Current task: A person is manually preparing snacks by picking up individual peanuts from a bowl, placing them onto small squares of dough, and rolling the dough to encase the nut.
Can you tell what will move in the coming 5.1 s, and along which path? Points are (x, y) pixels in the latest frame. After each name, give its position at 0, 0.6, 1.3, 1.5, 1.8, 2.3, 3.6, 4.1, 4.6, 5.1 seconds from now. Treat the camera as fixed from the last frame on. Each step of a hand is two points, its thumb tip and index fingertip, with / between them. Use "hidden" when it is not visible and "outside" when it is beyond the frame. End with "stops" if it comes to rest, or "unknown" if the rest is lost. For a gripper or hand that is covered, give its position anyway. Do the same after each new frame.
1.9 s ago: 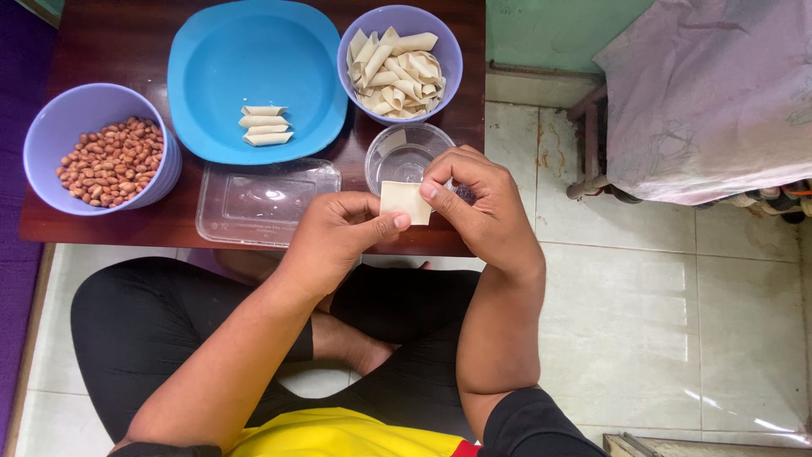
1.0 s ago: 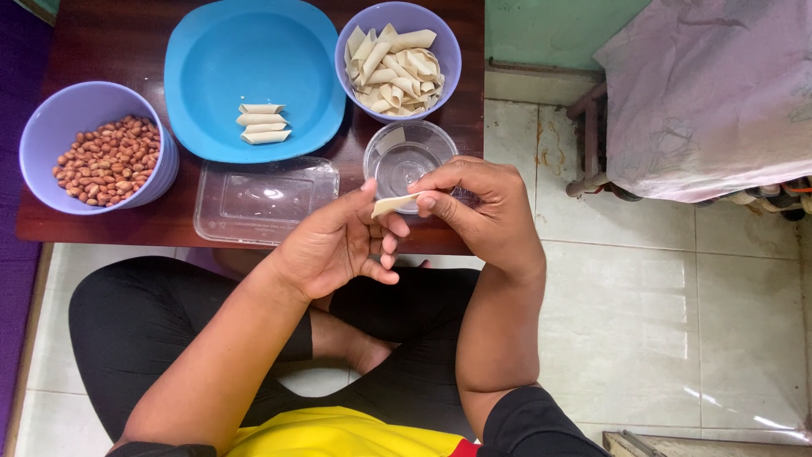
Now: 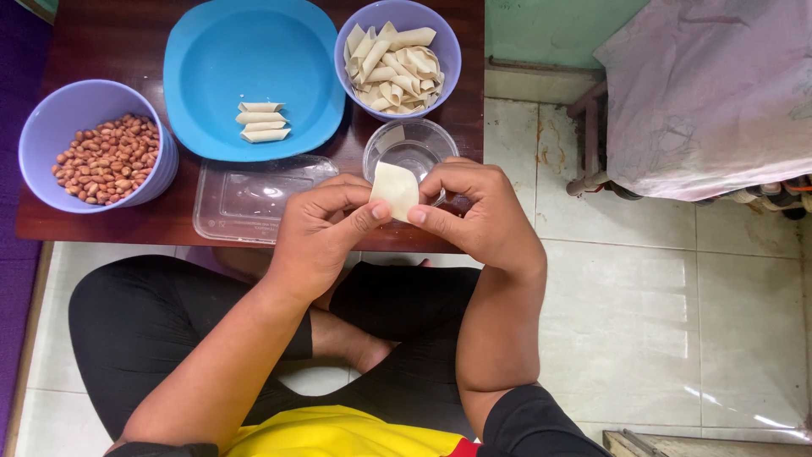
left hand: (392, 207)/(393, 213) (391, 197)/(380, 220) (407, 214)/(400, 215) (406, 213)/(399, 217) (407, 212)/(402, 216) (392, 193)/(387, 188) (393, 205)/(388, 182) (395, 212)/(392, 201) (403, 214)/(397, 190) (386, 203)/(374, 180)
right hand: (410, 211)/(418, 215) (409, 202)/(416, 201) (415, 195)/(421, 189) (416, 192)/(420, 183) (414, 191)/(418, 179) (412, 200)/(414, 191) (412, 194)/(412, 183) (413, 193)/(416, 178) (414, 193)/(416, 182) (408, 200)/(409, 186)

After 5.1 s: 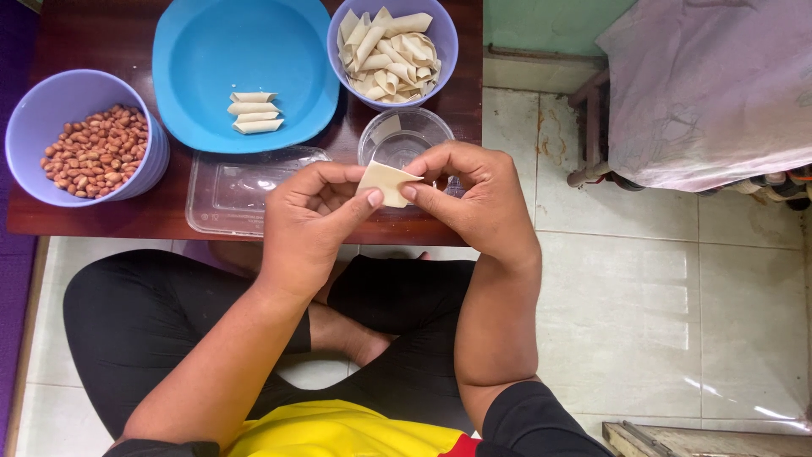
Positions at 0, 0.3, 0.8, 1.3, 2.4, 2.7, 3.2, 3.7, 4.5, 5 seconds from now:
smooth square dough wrapper: (388, 184) (385, 177) (390, 182) (390, 192) (312, 202) (263, 209) (267, 203) stops
left hand: (380, 195)/(368, 173) (378, 195)/(362, 173) (388, 201)/(377, 171) (390, 207)/(383, 178) (304, 205)/(302, 184) (264, 213)/(255, 184) (266, 205)/(267, 185) (266, 197)/(256, 192) (257, 210)/(255, 208) (259, 210)/(255, 211)
right hand: (402, 192)/(403, 178) (395, 192)/(400, 172) (401, 188)/(404, 176) (400, 186)/(402, 175) (324, 203)/(319, 184) (273, 212)/(266, 203) (275, 201)/(276, 197) stops

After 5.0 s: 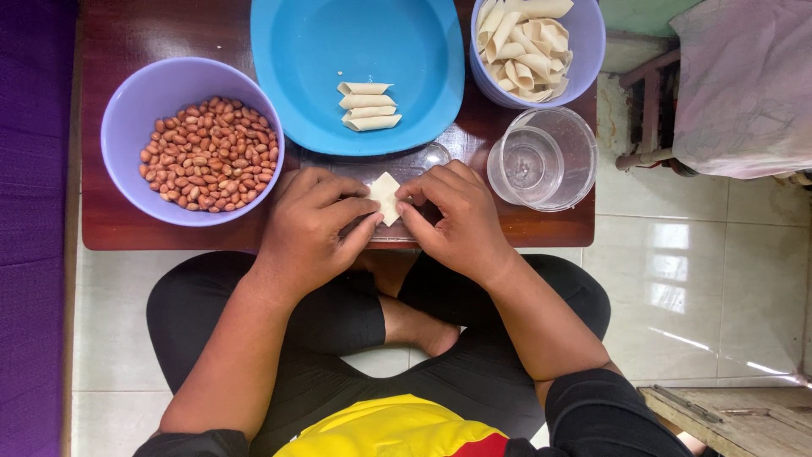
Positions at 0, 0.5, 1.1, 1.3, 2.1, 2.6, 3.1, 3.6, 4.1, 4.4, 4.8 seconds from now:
smooth square dough wrapper: (384, 198) (386, 197) (388, 197) (396, 203) (399, 220) stops
left hand: (379, 209)/(373, 210) (380, 209)/(374, 210) (391, 216)/(381, 201) (399, 241)/(387, 211) (393, 234)/(392, 224) (387, 227)/(398, 202) (388, 228)/(399, 200) (387, 221)/(394, 208) stops
right hand: (396, 205)/(400, 198) (396, 203)/(400, 198) (394, 206)/(400, 195) (397, 204)/(399, 184) (408, 211)/(394, 187) (398, 233)/(391, 189) (401, 229)/(392, 182) (398, 228)/(387, 188) (400, 226)/(392, 184) (401, 222)/(395, 186) (399, 230)/(404, 197)

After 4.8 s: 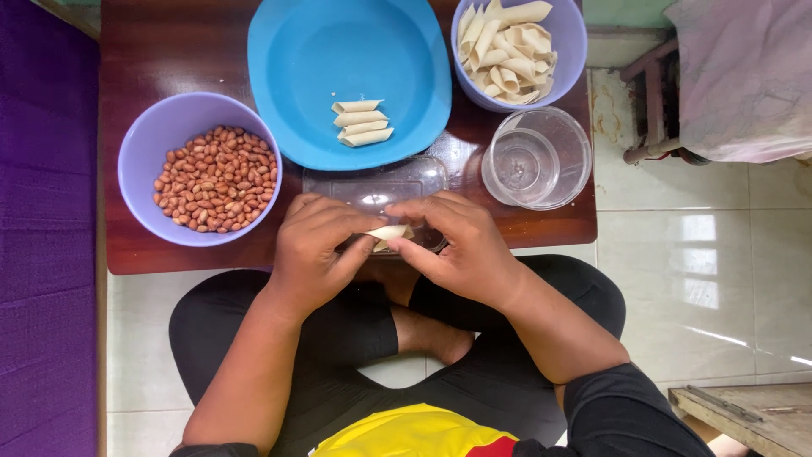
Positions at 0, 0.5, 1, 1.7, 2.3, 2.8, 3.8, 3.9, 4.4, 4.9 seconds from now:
smooth square dough wrapper: (388, 234) (477, 244) (613, 197) (642, 87) (620, 9) (608, 31) stops
thin ragged dough wrapper: hidden hidden hidden hidden hidden hidden hidden hidden (618, 47) (617, 96)
left hand: (379, 232)/(382, 225) (455, 240)/(453, 233) (562, 167)/(558, 168) (585, 99)/(576, 25) (530, 74)/(553, 49) (546, 91)/(567, 81) (542, 74)/(548, 82) (552, 60)/(560, 74) (591, 59)/(596, 38) (587, 109)/(591, 75)
right hand: (389, 242)/(391, 210) (462, 236)/(462, 221) (569, 198)/(589, 165) (604, 106)/(609, 88) (611, 74)/(582, 27) (633, 73)/(603, 31) (664, 66)/(632, 33) (659, 78)/(637, 36) (651, 78)/(668, 30) (630, 107)/(687, 38)

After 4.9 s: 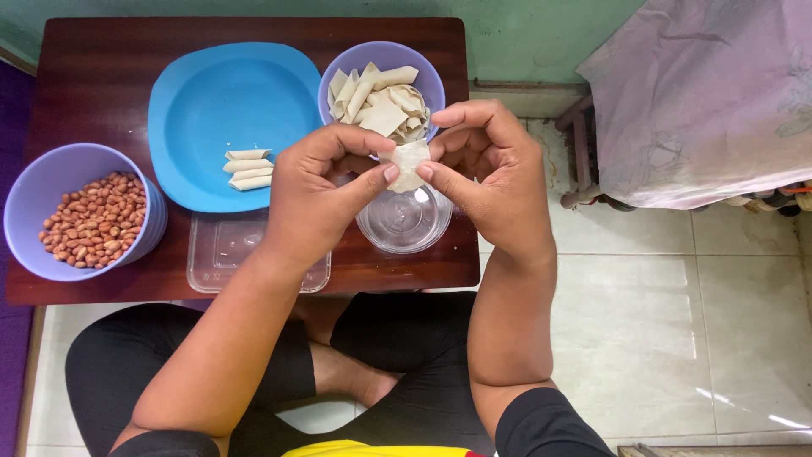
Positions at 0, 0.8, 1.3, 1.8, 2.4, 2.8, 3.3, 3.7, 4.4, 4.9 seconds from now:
thin ragged dough wrapper: (409, 166) (403, 167) (415, 126) (408, 144) (419, 136) (422, 133) (410, 127) stops
curled dough wrapper: (348, 89) (348, 89) (348, 89) (348, 89) (348, 89) (358, 89) (391, 158) (411, 204) stops
left hand: (392, 176)/(385, 150) (389, 180)/(379, 142) (373, 157)/(367, 126) (339, 138)/(343, 119) (334, 97)/(339, 87) (335, 98)/(336, 87) (369, 167)/(364, 160) (387, 217)/(381, 210) (392, 223)/(388, 214) (397, 221)/(401, 202)
right hand: (421, 175)/(441, 122) (418, 180)/(431, 117) (438, 138)/(429, 109) (435, 150)/(409, 140) (424, 144)/(417, 138) (422, 140)/(416, 119) (406, 165)/(423, 139) (446, 194)/(453, 172) (429, 209)/(424, 203) (426, 205)/(432, 216)

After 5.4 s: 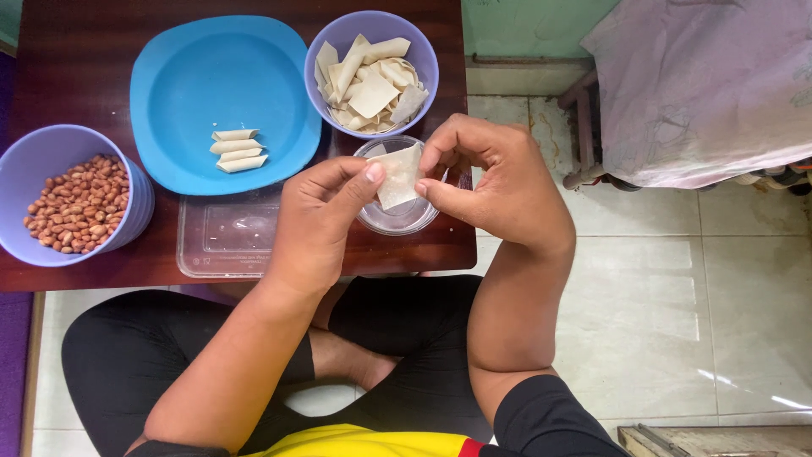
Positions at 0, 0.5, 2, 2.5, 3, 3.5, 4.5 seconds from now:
curled dough wrapper: (397, 175) (396, 177) (269, 246) (239, 251) (230, 240) (240, 232) (250, 247)
left hand: (379, 169)/(387, 174) (378, 170)/(381, 155) (258, 237)/(264, 209) (230, 244)/(251, 212) (241, 262)/(232, 234) (255, 244)/(244, 221) (260, 254)/(249, 228)
right hand: (423, 183)/(422, 168) (420, 191)/(430, 166) (307, 257)/(284, 263) (252, 255)/(252, 261) (261, 242)/(258, 253) (250, 243)/(237, 212) (257, 269)/(252, 230)

